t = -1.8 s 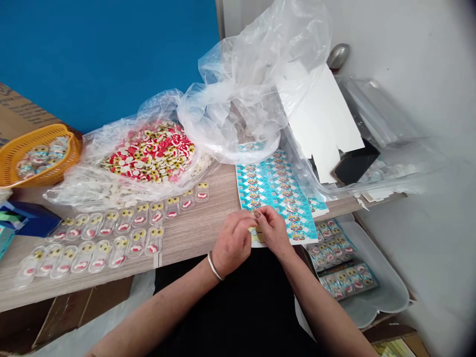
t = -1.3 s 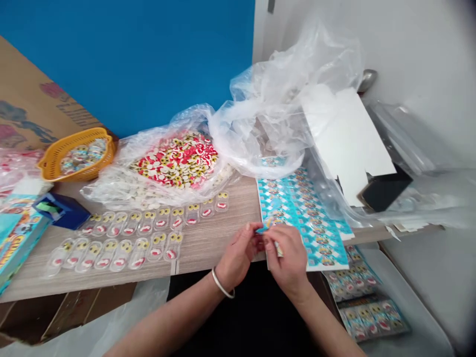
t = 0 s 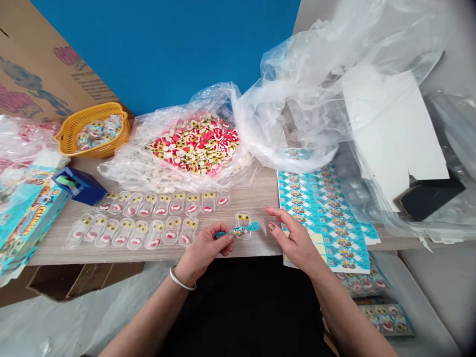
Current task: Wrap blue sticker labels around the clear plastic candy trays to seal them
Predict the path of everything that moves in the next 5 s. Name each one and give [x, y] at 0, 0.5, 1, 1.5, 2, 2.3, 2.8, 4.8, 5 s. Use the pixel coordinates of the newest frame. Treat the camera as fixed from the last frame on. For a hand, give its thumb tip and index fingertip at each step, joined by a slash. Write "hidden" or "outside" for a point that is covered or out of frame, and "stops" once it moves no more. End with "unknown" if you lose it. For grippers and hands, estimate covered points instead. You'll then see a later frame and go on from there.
clear plastic candy tray: [242, 224] [242, 224] [243, 223] [221, 251] [211, 262] [222, 234] [265, 251] hidden hidden
blue sticker label: [239, 230] [244, 229] [243, 225] [219, 252] [213, 260] [223, 234] [260, 249] hidden hidden
left hand: [237, 236]/[231, 239] [240, 227]/[235, 220] [238, 221]/[233, 219] [210, 267]/[208, 267] [211, 261]/[212, 262] [221, 233]/[220, 232] [263, 251]/[259, 247] [182, 155]/[183, 153] [270, 226]/[267, 218]
right hand: [269, 226]/[264, 211] [255, 228]/[253, 224] [252, 223]/[249, 213] [230, 248]/[227, 238] [224, 254]/[228, 241] [241, 235]/[248, 240] [267, 255]/[258, 246] [306, 212]/[302, 208] [323, 217]/[318, 214]

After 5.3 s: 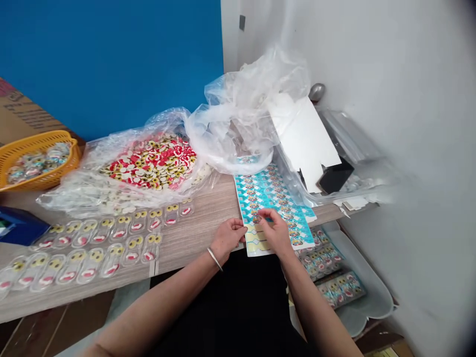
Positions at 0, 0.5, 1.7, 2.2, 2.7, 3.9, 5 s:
clear plastic candy tray: [186, 208] [186, 208] [186, 208] [186, 206] [198, 231] [198, 233] [172, 269]
blue sticker label: [257, 218] [253, 219] [215, 208] [131, 232] [171, 231] [198, 232] [168, 272]
left hand: [250, 227]/[246, 226] [250, 226]/[250, 225] [209, 216]/[217, 218] [132, 232]/[138, 235] [169, 230]/[176, 234] [191, 230]/[190, 233] [170, 267]/[175, 271]
right hand: [259, 216]/[258, 212] [250, 222]/[245, 223] [215, 231]/[206, 228] [181, 208]/[186, 198] [193, 238]/[193, 220] [206, 228]/[206, 224] [177, 263]/[176, 254]

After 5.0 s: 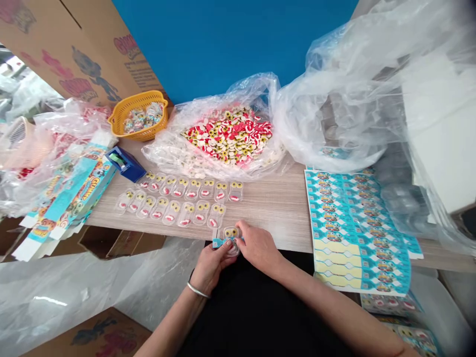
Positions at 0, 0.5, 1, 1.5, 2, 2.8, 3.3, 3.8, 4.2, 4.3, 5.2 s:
blue sticker sheet: [354, 228] [354, 228] [354, 228] [354, 228] [354, 228] [354, 228] [356, 230] [349, 222] [336, 225] [333, 232] [313, 261]
clear plastic candy tray: [231, 241] [250, 229] [295, 232] [293, 216] [289, 226] hidden hidden hidden hidden hidden hidden
blue sticker label: [229, 243] [249, 228] [284, 229] [288, 217] [283, 225] hidden hidden hidden hidden hidden hidden
left hand: [234, 241]/[233, 243] [250, 229]/[247, 229] [291, 230]/[287, 231] [280, 214]/[274, 210] [285, 218]/[282, 214] unknown
right hand: [238, 239]/[237, 230] [268, 228]/[271, 235] [288, 225]/[282, 226] [295, 215]/[287, 216] [287, 220]/[279, 227] [286, 216]/[280, 213] [363, 231]/[357, 222] [358, 224]/[347, 220] [341, 224]/[334, 212] [343, 213]/[335, 200] [302, 205]/[297, 192]

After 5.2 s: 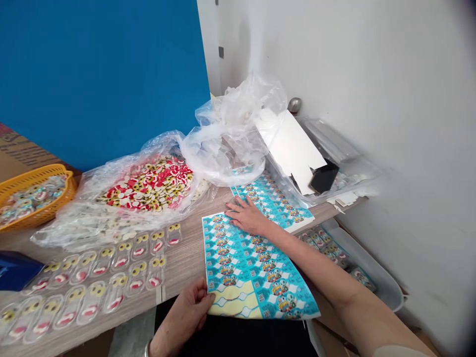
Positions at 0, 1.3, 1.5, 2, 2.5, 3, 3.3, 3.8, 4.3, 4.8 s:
blue sticker sheet: [251, 266] [245, 255] [250, 252] [250, 225] [251, 223] [251, 221] [251, 219] [255, 221] [258, 223] [258, 223]
clear plastic candy tray: [174, 234] [174, 234] [174, 234] [174, 234] [174, 234] [174, 234] [174, 234] [174, 234] [174, 234] [181, 244]
blue sticker label: hidden hidden hidden [236, 237] [232, 243] [232, 241] [239, 236] [256, 220] [170, 253] [130, 264]
left hand: [221, 291]/[217, 297] [214, 280]/[213, 287] [218, 270]/[217, 276] [228, 244]/[227, 248] [229, 251]/[228, 247] [232, 245]/[233, 244] [231, 247]/[231, 247] [235, 249]/[242, 243] [165, 255]/[166, 256] [121, 275]/[125, 277]
right hand: [233, 221]/[227, 212] [263, 199]/[265, 193] [264, 217]/[265, 210] [264, 222]/[259, 215] [229, 245]/[225, 244] [234, 240]/[228, 243] [238, 233]/[237, 238] [258, 218]/[257, 220] [180, 264]/[170, 257] [178, 259]/[173, 247]

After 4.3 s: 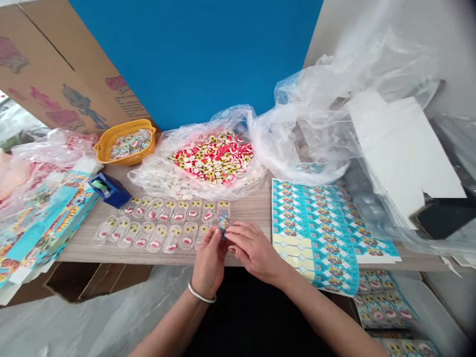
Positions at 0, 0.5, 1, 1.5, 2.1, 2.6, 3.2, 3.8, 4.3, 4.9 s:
clear plastic candy tray: [224, 210] [228, 222] [235, 236] [235, 236] [236, 240] [227, 259] [214, 257] [262, 251] [258, 235] [260, 243]
blue sticker label: [222, 228] [189, 223] [233, 240] [238, 238] [237, 240] [225, 260] [217, 255] [256, 248] [256, 234] [259, 241]
left hand: [222, 230]/[221, 231] [184, 231]/[185, 233] [225, 241]/[225, 248] [229, 236]/[227, 226] [228, 238]/[228, 237] [212, 276]/[204, 271] [216, 254]/[213, 254] [265, 251]/[260, 247] [258, 234]/[253, 230] [256, 239]/[255, 232]
right hand: [233, 245]/[225, 234] [224, 234]/[222, 221] [255, 231]/[250, 225] [246, 233]/[245, 232] [243, 236]/[240, 230] [232, 254]/[230, 249] [228, 254]/[235, 261] [250, 248]/[256, 243] [263, 236]/[257, 239] [261, 239]/[255, 247]

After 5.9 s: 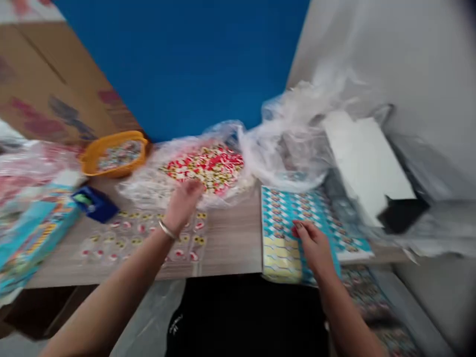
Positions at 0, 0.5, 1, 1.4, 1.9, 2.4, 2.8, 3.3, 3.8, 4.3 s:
blue sticker sheet: [297, 234] [308, 239] [310, 236] [307, 235] [300, 236] [297, 240] stops
clear plastic candy tray: [196, 249] [196, 249] [196, 249] [196, 249] [196, 249] [196, 249] [198, 252] [227, 252] stops
blue sticker label: hidden [287, 235] [284, 236] [289, 232] [315, 224] [190, 236] [147, 257] [207, 235] [212, 239] [229, 262]
right hand: [297, 226]/[293, 224] [289, 238]/[285, 235] [281, 238]/[276, 238] [287, 230]/[284, 235] [318, 228]/[315, 227] [209, 265]/[204, 250] [197, 268]/[200, 241] [228, 265]/[227, 242] [232, 250]/[235, 238] [238, 260]/[236, 257]

